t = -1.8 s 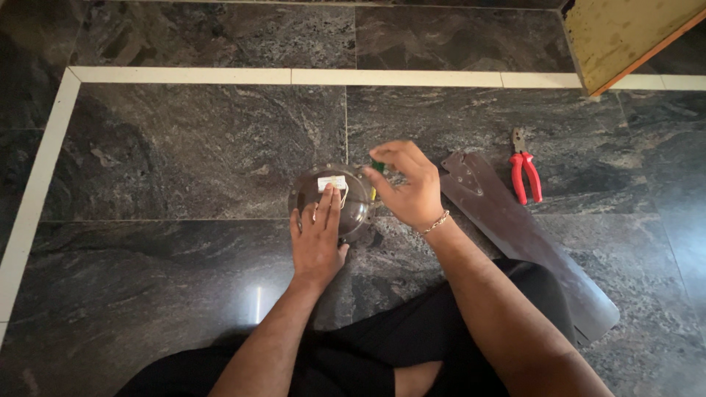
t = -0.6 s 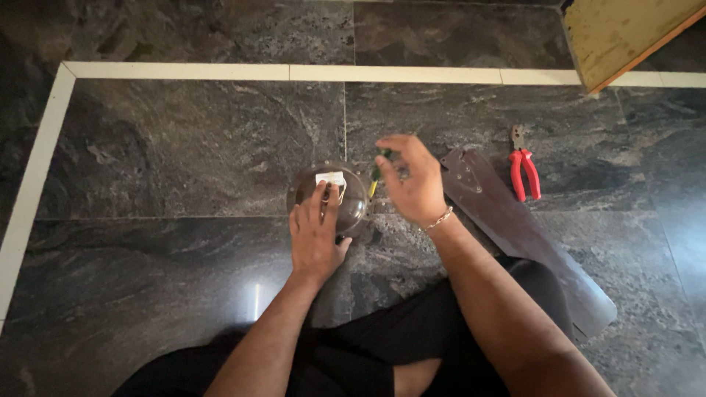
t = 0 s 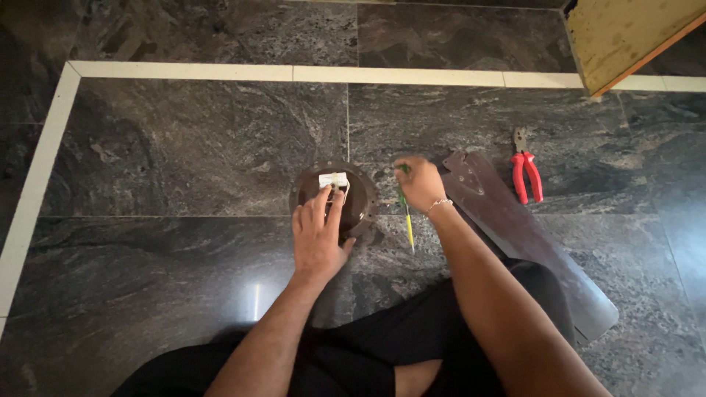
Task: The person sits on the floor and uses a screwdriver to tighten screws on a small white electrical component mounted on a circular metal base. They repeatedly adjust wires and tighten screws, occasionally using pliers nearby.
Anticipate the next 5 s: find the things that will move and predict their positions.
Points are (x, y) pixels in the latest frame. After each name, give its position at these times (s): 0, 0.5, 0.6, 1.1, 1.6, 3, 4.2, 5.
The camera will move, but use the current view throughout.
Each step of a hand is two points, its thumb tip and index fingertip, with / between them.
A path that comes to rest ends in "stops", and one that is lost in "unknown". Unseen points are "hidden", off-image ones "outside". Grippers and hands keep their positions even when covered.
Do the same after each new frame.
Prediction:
green and yellow screwdriver: (405, 207) (422, 226) (406, 187) stops
left hand: (352, 243)/(341, 192) (353, 243)/(340, 194) (352, 242)/(347, 200) (366, 235)/(359, 224) (345, 209)/(353, 208) (352, 216)/(355, 211) (351, 209)/(355, 202) (352, 210)/(355, 203)
right hand: (397, 172)/(396, 164) (409, 190)/(406, 182) (406, 190)/(405, 181) (390, 196)/(392, 197) (351, 213)/(350, 206) (395, 173)/(397, 175) (370, 201)/(367, 200) (359, 208)/(358, 205)

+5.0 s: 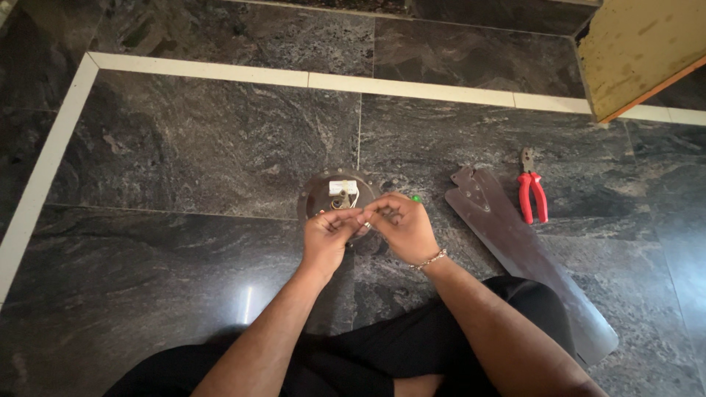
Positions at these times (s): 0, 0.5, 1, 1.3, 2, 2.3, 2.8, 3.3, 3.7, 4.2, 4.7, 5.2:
left hand: (359, 218)/(363, 211) (359, 218)/(362, 211) (359, 218)/(361, 210) (357, 218)/(361, 210) (357, 217)/(361, 209) (356, 217)/(359, 208) (356, 217)/(360, 209) (353, 217)/(358, 212) (367, 231)/(361, 221) (373, 244)/(359, 227) stops
right hand: (367, 217)/(367, 213) (367, 216)/(366, 212) (366, 218)/(367, 209) (365, 218)/(364, 213) (364, 217)/(361, 209) (364, 215)/(358, 205) (366, 218)/(363, 208) (364, 220)/(362, 208) (410, 189)/(410, 182) (402, 204)/(402, 193) (420, 209)/(423, 195) (416, 199)/(414, 197)

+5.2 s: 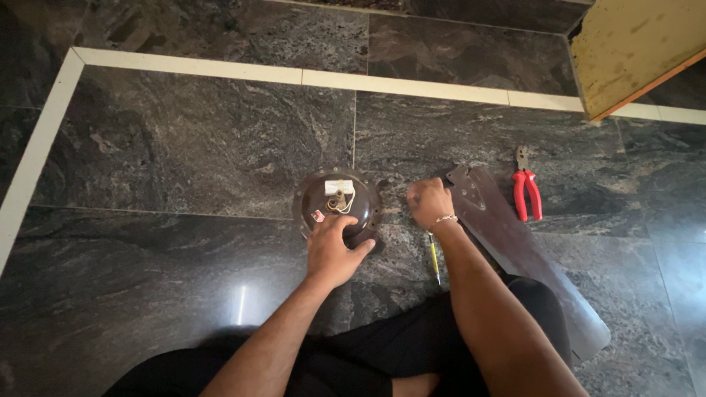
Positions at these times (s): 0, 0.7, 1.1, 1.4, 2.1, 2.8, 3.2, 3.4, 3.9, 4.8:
left hand: (371, 244)/(353, 222) (361, 219)/(359, 205) (353, 213)/(352, 203) (349, 212)/(350, 199) (346, 210)/(346, 200) (346, 210)/(342, 198) (342, 210)/(339, 199) (342, 210)/(338, 198) (342, 209)/(336, 198) (362, 235)/(346, 212)
right hand: (412, 197)/(410, 195) (385, 193)/(382, 187) (365, 203)/(357, 200) (364, 204)/(353, 202) (360, 206)/(354, 199) (355, 209)/(349, 201) (355, 209)/(349, 200) (354, 209)/(348, 200) (354, 212)/(350, 202) (406, 198)/(406, 193)

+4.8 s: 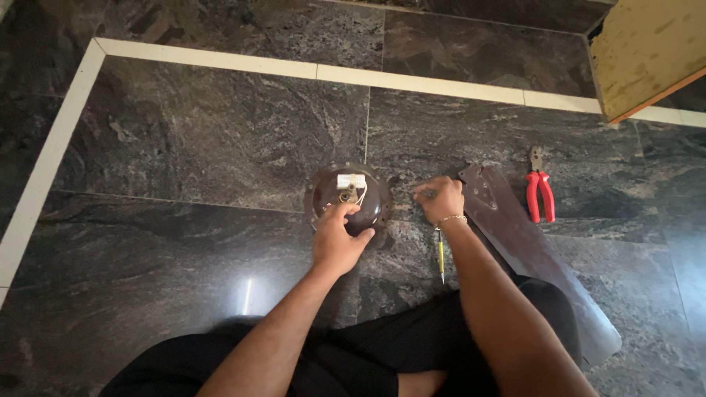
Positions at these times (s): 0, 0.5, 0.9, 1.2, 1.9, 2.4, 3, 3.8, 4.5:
green and yellow screwdriver: (439, 239) (439, 239) (440, 235) (440, 227) (407, 182) (396, 181) (406, 200) (397, 194) (394, 197)
left hand: (372, 232)/(356, 208) (352, 228)/(332, 191) (351, 236)/(328, 194) (354, 234)/(319, 193) (350, 246)/(320, 192) (357, 247)/(322, 195) (354, 243)/(331, 184) (355, 247)/(337, 188) (355, 247)/(337, 187)
right hand: (417, 197)/(417, 191) (415, 201)/(419, 184) (430, 208)/(440, 196) (432, 199)/(440, 194) (404, 164)/(412, 154) (395, 166)/(402, 148) (413, 195)/(424, 180) (396, 191)/(406, 178) (392, 193)/(404, 179)

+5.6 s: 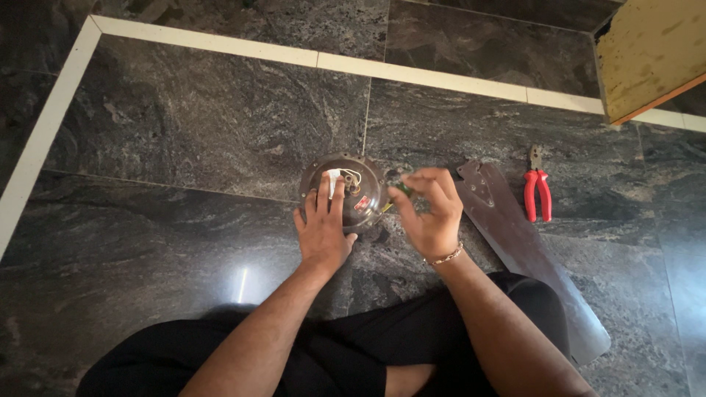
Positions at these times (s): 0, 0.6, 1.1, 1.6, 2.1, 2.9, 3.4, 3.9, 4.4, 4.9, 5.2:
green and yellow screwdriver: (399, 194) (397, 195) (396, 192) (397, 190) (403, 144) (411, 181) (408, 180) (401, 184) (400, 186) stops
right hand: (391, 189)/(403, 177) (393, 191)/(404, 183) (394, 189)/(404, 182) (404, 187)/(404, 185) (389, 186)/(397, 174) (405, 166)/(409, 159) (401, 174)/(416, 150) (400, 177)/(416, 151) (396, 178)/(413, 154) (393, 181)/(406, 162) (399, 177)/(407, 165)

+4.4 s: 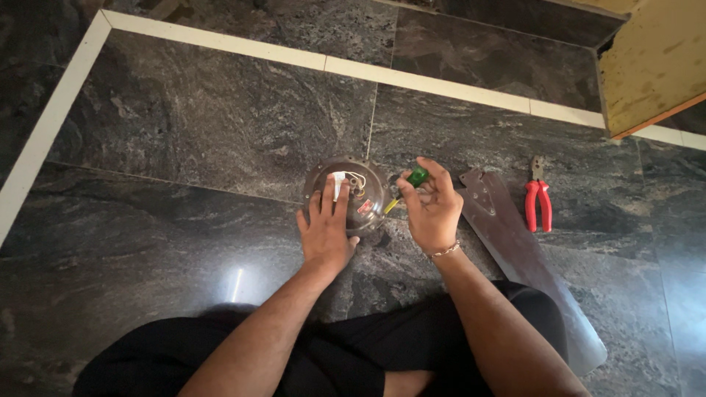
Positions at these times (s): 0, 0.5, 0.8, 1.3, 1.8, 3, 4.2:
left hand: (357, 243)/(344, 182) (357, 243)/(345, 182) (358, 243)/(344, 182) (357, 243)/(344, 182) (357, 243)/(344, 182) (358, 243)/(344, 182) (368, 228)/(343, 180)
right hand: (402, 182)/(419, 159) (398, 184)/(412, 167) (405, 181)/(414, 169) (400, 183)/(417, 178) (404, 179)/(412, 172) stops

